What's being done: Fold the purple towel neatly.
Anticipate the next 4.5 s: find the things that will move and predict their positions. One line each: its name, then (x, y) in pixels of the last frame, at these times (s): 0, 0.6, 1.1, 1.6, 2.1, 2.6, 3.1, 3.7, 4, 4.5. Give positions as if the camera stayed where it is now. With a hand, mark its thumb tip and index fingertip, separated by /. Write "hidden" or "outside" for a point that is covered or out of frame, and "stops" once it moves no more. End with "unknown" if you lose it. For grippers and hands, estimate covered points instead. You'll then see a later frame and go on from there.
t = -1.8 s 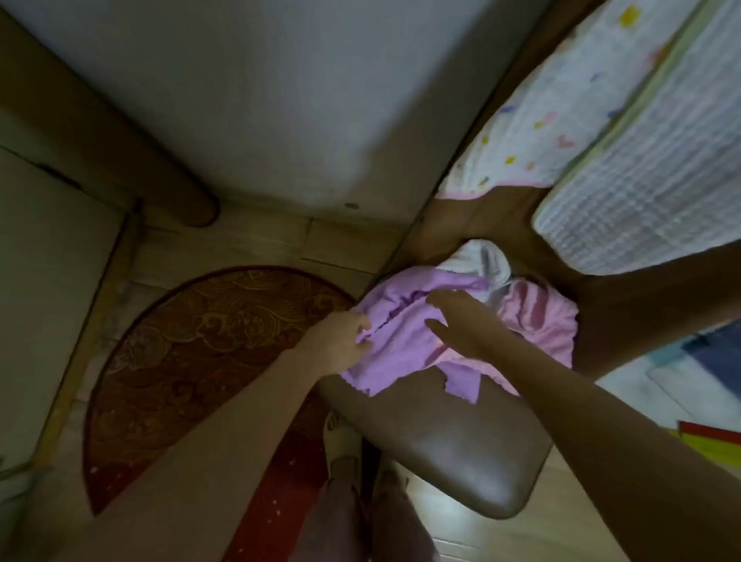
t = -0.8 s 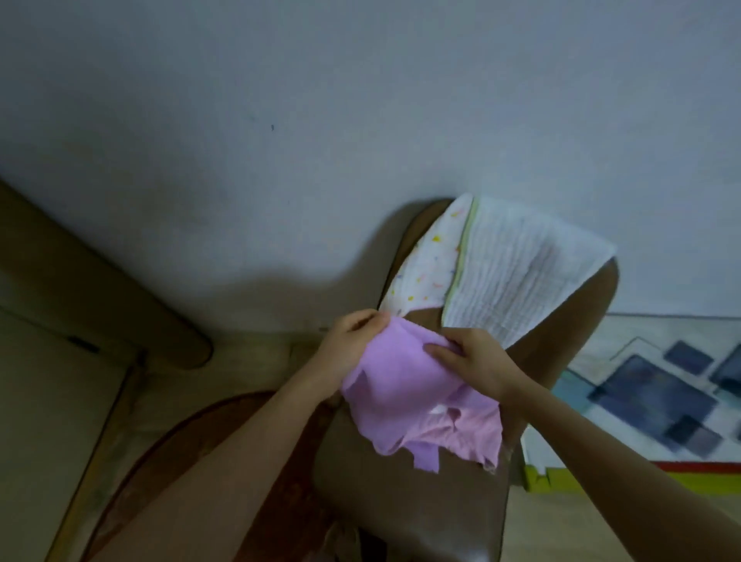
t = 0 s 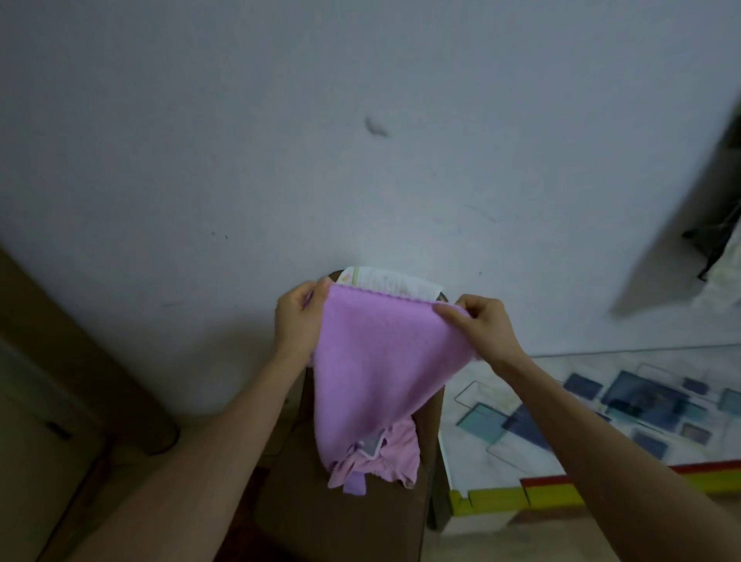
purple towel: (376, 359) (364, 383) (365, 385) (344, 299) (302, 364) (325, 478) (326, 468) (322, 468) (328, 474) (319, 468)
left hand: (326, 276)/(323, 307) (302, 224)/(311, 247) (302, 232)/(288, 254) (254, 124)/(245, 158) (258, 293)/(240, 321) (274, 438)/(262, 466) (280, 467)/(275, 487) (279, 431)/(280, 434) (267, 439)/(270, 447) (255, 441)/(266, 440)
right hand: (437, 306)/(459, 327) (429, 235)/(431, 263) (430, 265)/(445, 276) (414, 150)/(414, 159) (387, 309)/(405, 329) (364, 440)/(378, 450) (353, 440)/(359, 444) (332, 406)/(339, 411) (299, 434)/(297, 427) (294, 446)/(289, 447)

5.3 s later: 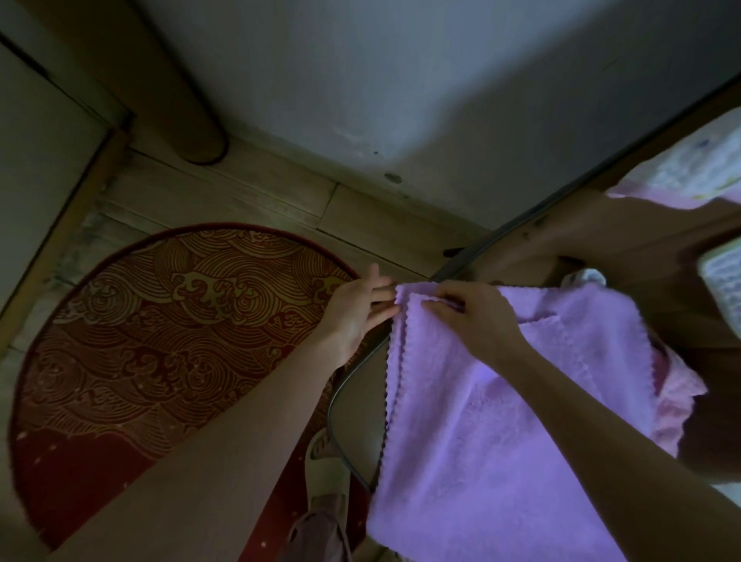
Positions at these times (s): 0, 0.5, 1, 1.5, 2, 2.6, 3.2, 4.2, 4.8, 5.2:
purple towel: (498, 423) (488, 415) (494, 418) (505, 428) (521, 433) (515, 423) (529, 424) (533, 427) (524, 415) (537, 415)
left hand: (377, 269)/(394, 283) (390, 291)/(391, 283) (380, 285)/(377, 279) (497, 334)/(504, 326) (491, 322)/(499, 290) (495, 292)/(490, 286) (590, 372)/(588, 342) (597, 430)/(619, 384) (608, 452)/(607, 389) (527, 485)/(528, 434)
right hand: (426, 298)/(428, 306) (410, 287)/(418, 296) (478, 283)/(486, 288) (530, 390)/(558, 356) (626, 353)/(626, 343) (630, 384)/(635, 323) (690, 436)/(681, 406) (713, 552)/(707, 556) (639, 550)/(646, 535) (545, 489)/(561, 449)

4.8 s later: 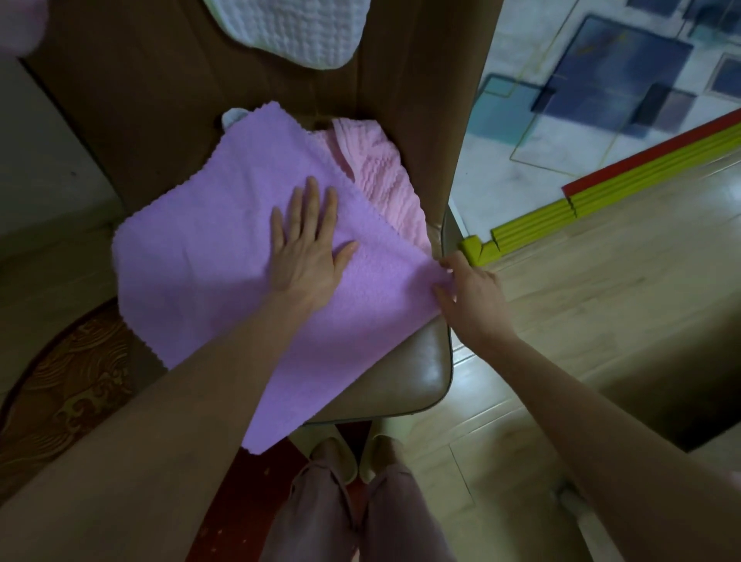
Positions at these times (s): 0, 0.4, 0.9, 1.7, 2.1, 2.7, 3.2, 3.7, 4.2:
purple towel: (278, 272) (280, 264) (281, 288) (269, 291) (258, 303) (236, 291) (262, 282) (257, 276) (260, 284)
left hand: (355, 239)/(328, 194) (326, 317)/(294, 282) (325, 384)/(287, 356) (147, 302)/(136, 290) (147, 324)/(164, 309) (65, 275)/(77, 272) (190, 301)/(151, 277) (256, 336)/(218, 312) (300, 424)/(276, 370)
right hand: (440, 282)/(441, 267) (342, 307)/(321, 270) (333, 358)/(310, 324) (170, 269)/(161, 237) (140, 269)/(144, 247) (143, 271)/(121, 232) (252, 249)/(251, 207) (337, 268)/(342, 222) (382, 339)/(370, 328)

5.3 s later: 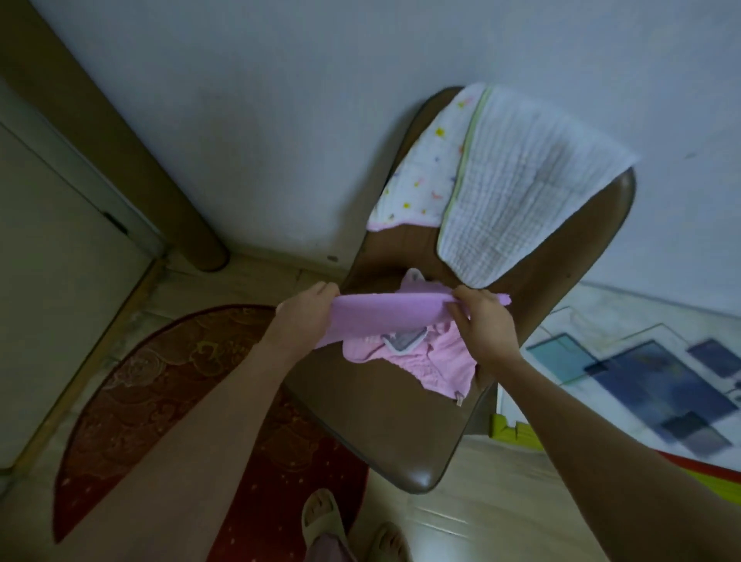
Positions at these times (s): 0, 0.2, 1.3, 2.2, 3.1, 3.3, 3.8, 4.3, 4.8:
purple towel: (391, 313) (402, 307) (404, 267) (397, 369) (395, 356) (393, 353) (395, 356) (402, 308) (388, 376)
left hand: (327, 306)/(335, 296) (335, 274)/(342, 272) (324, 203)/(341, 211) (335, 396)/(337, 399) (350, 313)/(347, 322) (351, 310)/(347, 318) (365, 319)/(361, 318) (361, 288)/(357, 286) (343, 400)/(336, 397)
right hand: (454, 303)/(454, 304) (480, 273)/(478, 287) (513, 220)/(503, 239) (474, 407)/(468, 412) (444, 315)/(452, 319) (440, 314)/(448, 318) (437, 322)/(441, 320) (460, 298)/(456, 295) (435, 412)/(433, 415)

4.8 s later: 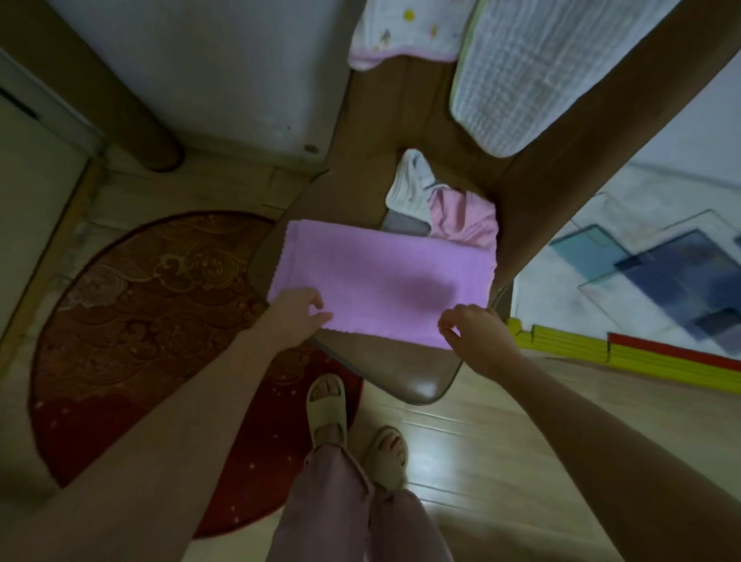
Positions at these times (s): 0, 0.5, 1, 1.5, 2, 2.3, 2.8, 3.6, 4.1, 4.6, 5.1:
purple towel: (384, 282) (380, 280) (360, 285) (370, 281) (431, 289) (436, 296) (437, 293) (426, 276) (426, 274) stops
left hand: (328, 312)/(320, 310) (295, 279)/(279, 272) (305, 286)/(286, 294) (311, 284)/(304, 291) (464, 315)/(458, 312) (425, 245)/(422, 235) (431, 246)/(426, 243) (381, 286)/(379, 267) (402, 312)/(400, 274) (399, 299)/(394, 272) (394, 303)/(397, 294)
right hand: (443, 320)/(441, 324) (324, 240)/(321, 227) (285, 224)/(298, 240) (330, 202)/(342, 229) (475, 265)/(472, 255) (469, 265)/(473, 266) (458, 262)/(469, 239) (429, 284)/(438, 255) (419, 269)/(414, 267) (419, 269)/(418, 271) (419, 288)/(411, 280)

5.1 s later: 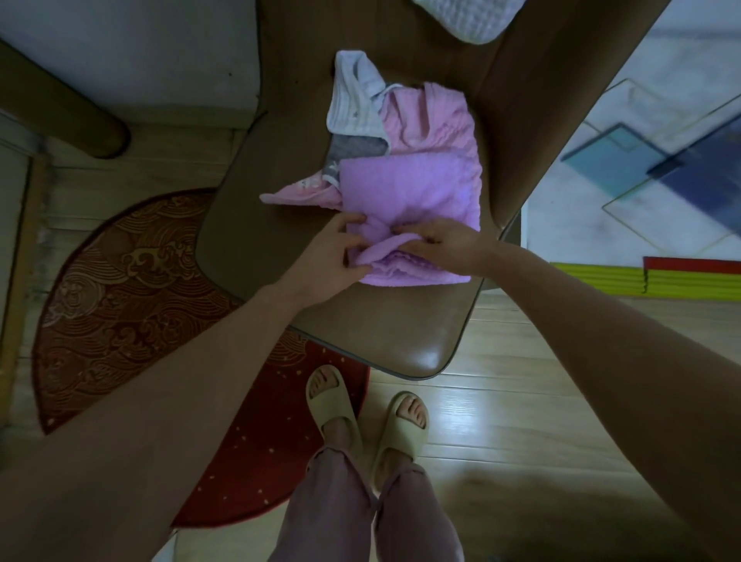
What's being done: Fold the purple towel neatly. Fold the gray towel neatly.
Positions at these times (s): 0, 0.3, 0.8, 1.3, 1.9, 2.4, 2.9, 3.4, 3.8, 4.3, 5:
purple towel: (410, 218) (410, 216) (407, 221) (405, 226) (403, 230) (382, 225) (287, 161) (283, 143) (323, 129) (357, 125) (336, 82)
white and gray star towel: (358, 109) (358, 109) (358, 109) (358, 109) (358, 109) (358, 109) (358, 109) (367, 112) (453, 205) (450, 211) (407, 195)
pink towel: (428, 123) (428, 123) (428, 123) (428, 123) (428, 123) (428, 123) (428, 123) (428, 153) (423, 303) (390, 298) (391, 269)
left hand: (371, 266)/(375, 254) (361, 265)/(375, 241) (372, 248)/(376, 220) (389, 219)/(384, 181) (373, 197)/(348, 163) (345, 172)/(331, 196) (252, 103)/(237, 110) (301, 181)/(310, 144) (350, 178)/(358, 137) (373, 190)/(397, 146) (390, 201)/(412, 162)
right hand: (399, 242)/(391, 233) (408, 290)/(389, 241) (416, 234)/(413, 200) (409, 199)/(423, 164) (423, 189)/(439, 176) (418, 169)/(425, 172) (322, 108)/(327, 104) (366, 162)/(389, 119) (449, 257)/(470, 233) (428, 253)/(451, 233) (414, 192)/(429, 131)

